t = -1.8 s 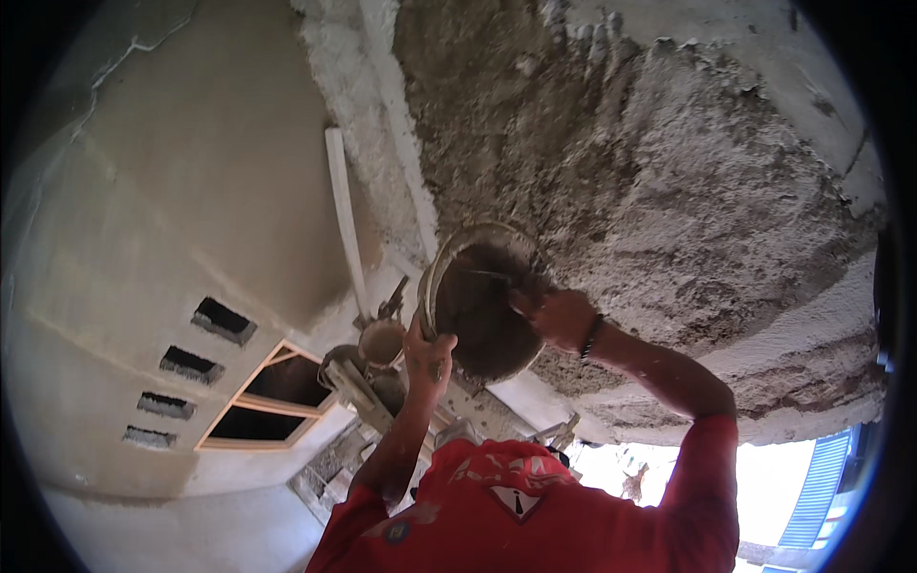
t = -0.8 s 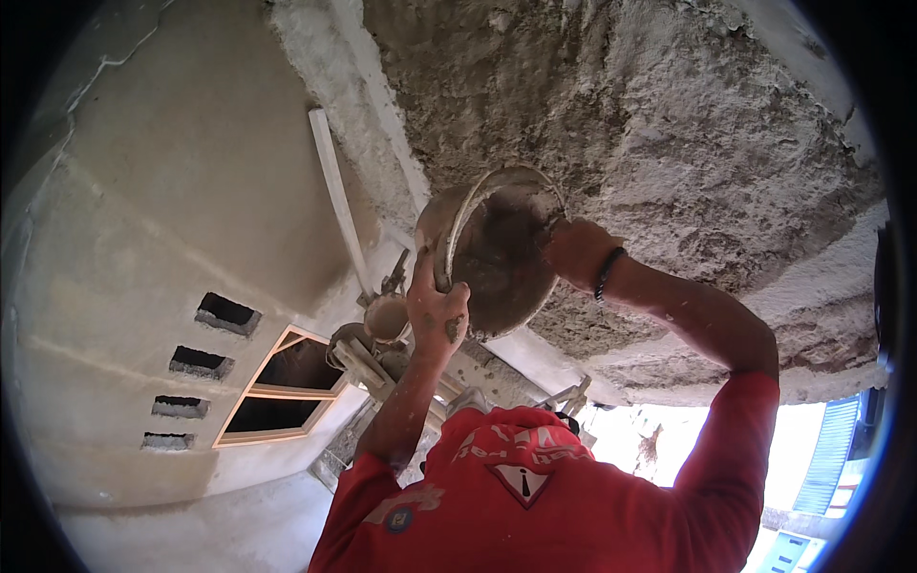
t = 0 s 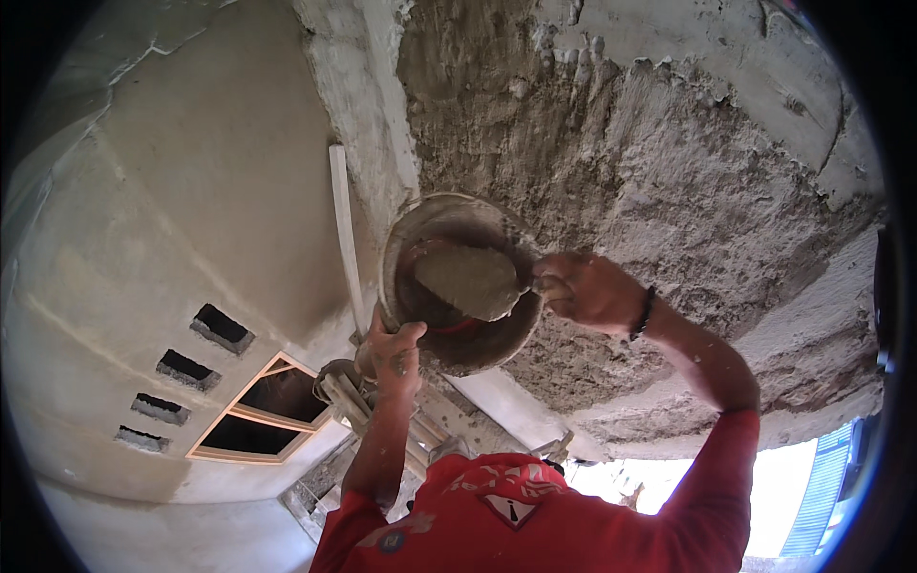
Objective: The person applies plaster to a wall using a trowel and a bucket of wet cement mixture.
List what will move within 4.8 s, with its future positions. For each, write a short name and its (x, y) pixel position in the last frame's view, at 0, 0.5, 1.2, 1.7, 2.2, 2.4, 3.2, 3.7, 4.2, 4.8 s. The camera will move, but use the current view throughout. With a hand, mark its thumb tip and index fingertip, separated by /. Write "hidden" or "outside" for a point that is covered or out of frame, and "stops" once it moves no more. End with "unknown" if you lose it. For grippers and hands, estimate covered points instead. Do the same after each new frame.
mortar-coated reddish bucket: (460, 284) (433, 289) (486, 302) (476, 290) (480, 290) (470, 291) (493, 296) (488, 280) (487, 281) (450, 261)
wooden-handled trowel: (484, 282) (548, 103) (522, 336) (469, 292) (502, 295) (499, 328) (505, 301) (517, 260) (516, 302) (468, 268)
left hand: (418, 325)/(406, 294) (396, 337)/(386, 306) (450, 346)/(438, 317) (448, 335)/(434, 308) (451, 334)/(433, 300) (444, 336)/(426, 301) (465, 341)/(437, 306) (466, 325)/(444, 283) (459, 317)/(432, 276) (417, 307)/(401, 282)
right hand: (548, 300)/(543, 276) (627, 119)/(620, 123) (554, 363)/(550, 356) (483, 336)/(478, 314) (525, 314)/(522, 294) (532, 337)/(529, 324) (541, 337)/(545, 331) (544, 281)/(545, 263) (540, 302)/(530, 295) (525, 290)/(518, 261)

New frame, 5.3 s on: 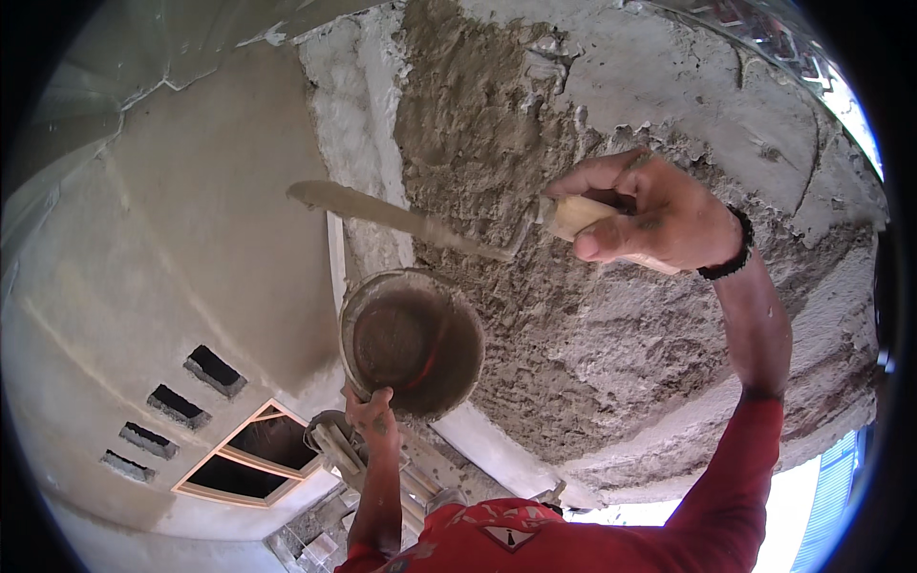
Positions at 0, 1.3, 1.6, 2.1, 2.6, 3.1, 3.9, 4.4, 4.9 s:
mortar-coated reddish bucket: (411, 344) (451, 337) (448, 322) (456, 334) (457, 331) (449, 327) (407, 341) (384, 383) (391, 396)
wooden-handled trowel: (437, 229) (452, 347) (439, 338) (477, 345) (470, 328) (483, 328) (458, 329) (340, 231) (587, 172)
left hand: (384, 394)/(367, 368) (440, 397)/(411, 369) (414, 378)/(394, 349) (409, 376)/(399, 342) (419, 374)/(394, 339) (412, 374)/(392, 329) (379, 378)/(359, 363) (361, 418)/(344, 401) (376, 440)/(371, 430)
right hand: (577, 253)/(549, 201) (452, 367)/(452, 361) (472, 373)/(456, 351) (518, 356)/(488, 344) (524, 351)/(511, 322) (520, 342)/(506, 326) (521, 356)/(511, 328) (523, 219)/(474, 165) (640, 225)/(638, 208)

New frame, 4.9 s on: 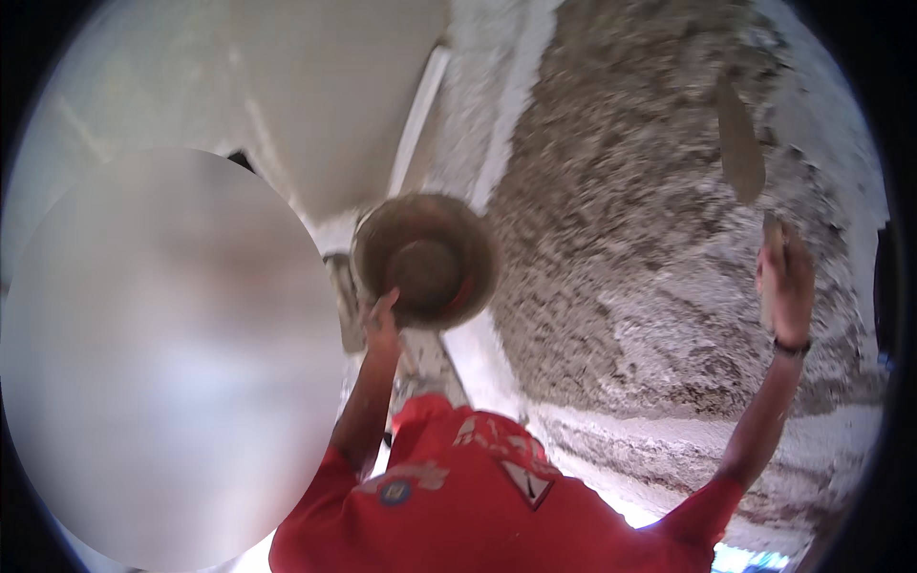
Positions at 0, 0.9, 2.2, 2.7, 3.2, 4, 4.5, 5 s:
mortar-coated reddish bucket: (424, 262) (434, 314) (518, 447) (500, 561) outside hidden hidden hidden
wooden-handled trowel: (745, 160) (506, 491) (430, 529) (398, 532) (413, 527) (511, 486) (520, 441) (504, 460)
left hand: (394, 303)/(392, 290) (421, 299)/(418, 301) (528, 444)/(521, 437) (532, 560)/(525, 549) (515, 421)/(522, 412) (383, 364)/(376, 358) (386, 339)/(382, 334) (368, 334)/(364, 334)
right hand: (767, 240)/(766, 224) (498, 502)/(494, 507) (409, 534)/(404, 534) (379, 533)/(374, 533) (393, 529)/(388, 530) (512, 506)/(503, 511) (521, 465)/(517, 468) (502, 475)/(500, 483)

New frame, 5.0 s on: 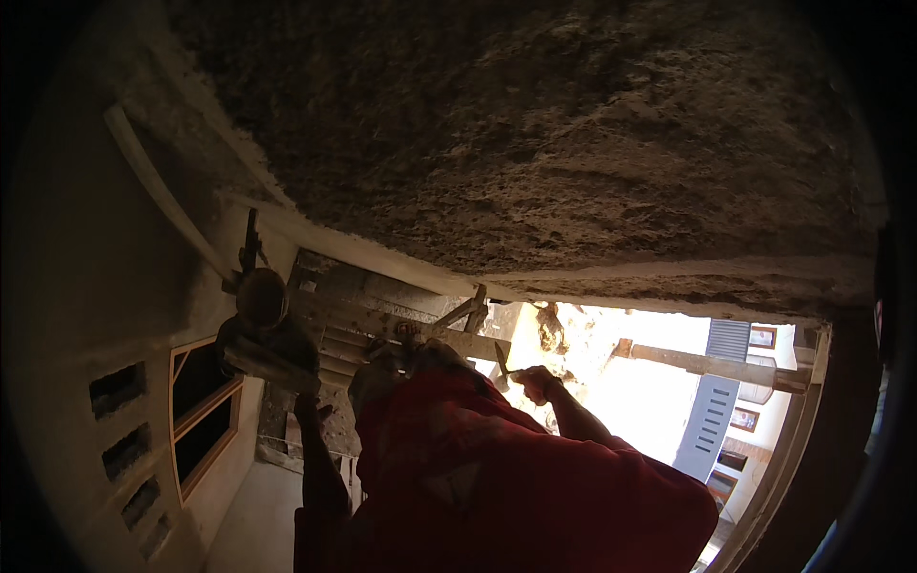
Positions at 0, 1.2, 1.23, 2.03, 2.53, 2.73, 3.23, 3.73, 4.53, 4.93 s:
wooden-handled trowel: (503, 362) (488, 304) (486, 306) (491, 351) (476, 350) (475, 348) (447, 313) (307, 321) (304, 354) (294, 347)
long wooden plastering float: (271, 365) (271, 365) (271, 365) (273, 370) (273, 377) (245, 368) (247, 350) (244, 361) stops
left hand: (311, 391)/(308, 389) (329, 404)/(324, 403) (326, 401)/(321, 401) (273, 369)/(268, 372) (261, 372)/(257, 377) (242, 368)/(234, 371) (241, 356)/(233, 354) (290, 388)/(278, 402) (296, 391)/(296, 394) (287, 383)/(290, 381)
right hand: (514, 376)/(518, 382) (508, 319)/(511, 322) (506, 319)/(509, 323) (505, 355)/(511, 353) (497, 360)/(497, 361) (491, 352)/(498, 360) (460, 316)/(467, 315) (323, 341)/(319, 333) (325, 360)/(315, 351) (304, 342)/(298, 337)

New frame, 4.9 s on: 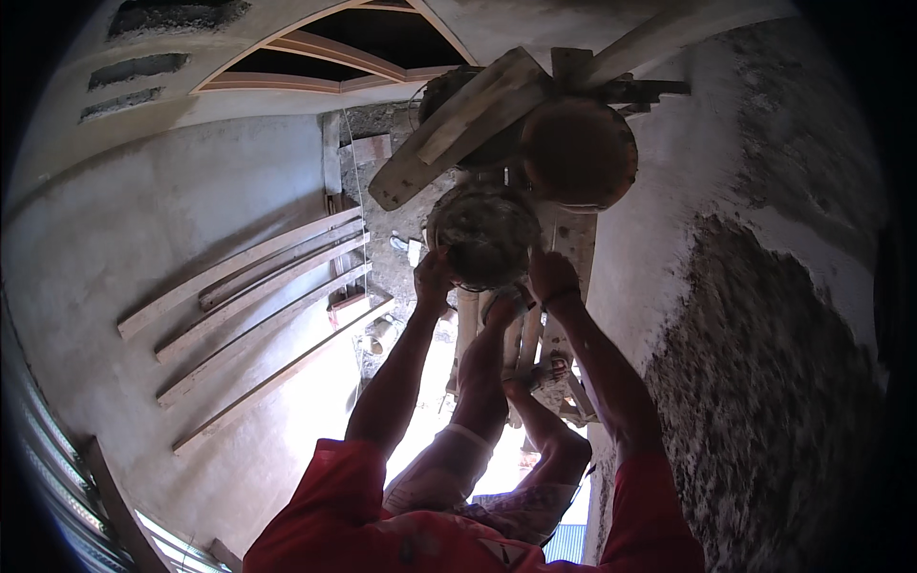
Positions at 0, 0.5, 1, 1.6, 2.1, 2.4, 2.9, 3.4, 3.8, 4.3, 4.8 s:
wooden-handled trowel: (516, 244) (488, 252) (487, 249) (487, 259) (508, 255) (499, 251) (515, 261) (481, 257) (468, 245) (469, 237) (470, 236)
orange water bucket: (577, 153) (577, 153) (577, 153) (577, 153) (577, 153) (577, 153) (590, 142) (598, 170) (600, 189) (577, 192) (578, 195)
left hand: (447, 252)/(453, 251) (445, 258)/(452, 255) (448, 259)/(454, 258) (456, 260)/(462, 257) (439, 250)/(447, 249) (431, 252)/(431, 241) (514, 275)/(517, 252) (496, 272)/(492, 257) (464, 237)/(445, 225) (467, 232)/(452, 219) (471, 230)/(453, 222)
right hand: (532, 267)/(535, 248) (512, 277)/(516, 273) (500, 271)/(504, 267) (511, 263)/(514, 258) (517, 269)/(518, 261) (505, 263)/(514, 254) (610, 184)/(608, 176) (616, 217)/(620, 208) (622, 246)/(626, 230) (607, 247)/(608, 231) (606, 245)/(610, 232)

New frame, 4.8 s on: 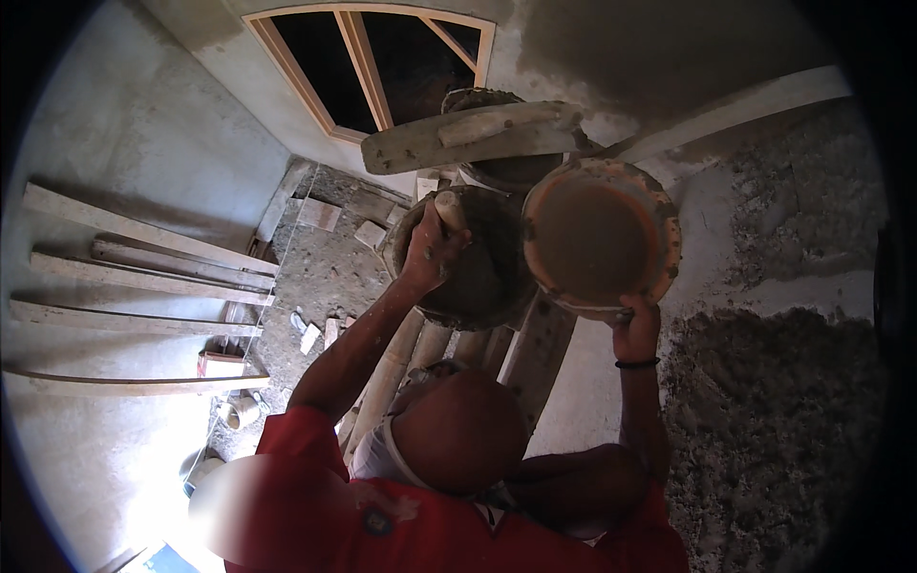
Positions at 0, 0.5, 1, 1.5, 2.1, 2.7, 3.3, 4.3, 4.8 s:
wooden-handled trowel: (460, 244) (458, 247) (473, 259) (485, 267) (478, 256) (507, 266) (493, 248) (498, 230) (473, 247)
orange water bucket: (600, 236) (598, 236) (611, 235) (590, 219) stops
left hand: (466, 234)/(446, 217) (464, 237)/(454, 220) (478, 276)/(483, 256) (486, 287)/(496, 257) (469, 289)/(470, 244) (430, 333)/(433, 302) (434, 316)/(390, 266) (454, 312)/(426, 273) (429, 297)/(401, 265)
right hand: (625, 295)/(629, 283) (626, 296)/(627, 281) (618, 285)/(621, 273) (601, 265)/(599, 259) (484, 304)/(482, 261) (536, 278)/(543, 277) (529, 265)/(539, 267) (511, 236)/(517, 236) (513, 260)/(516, 255)

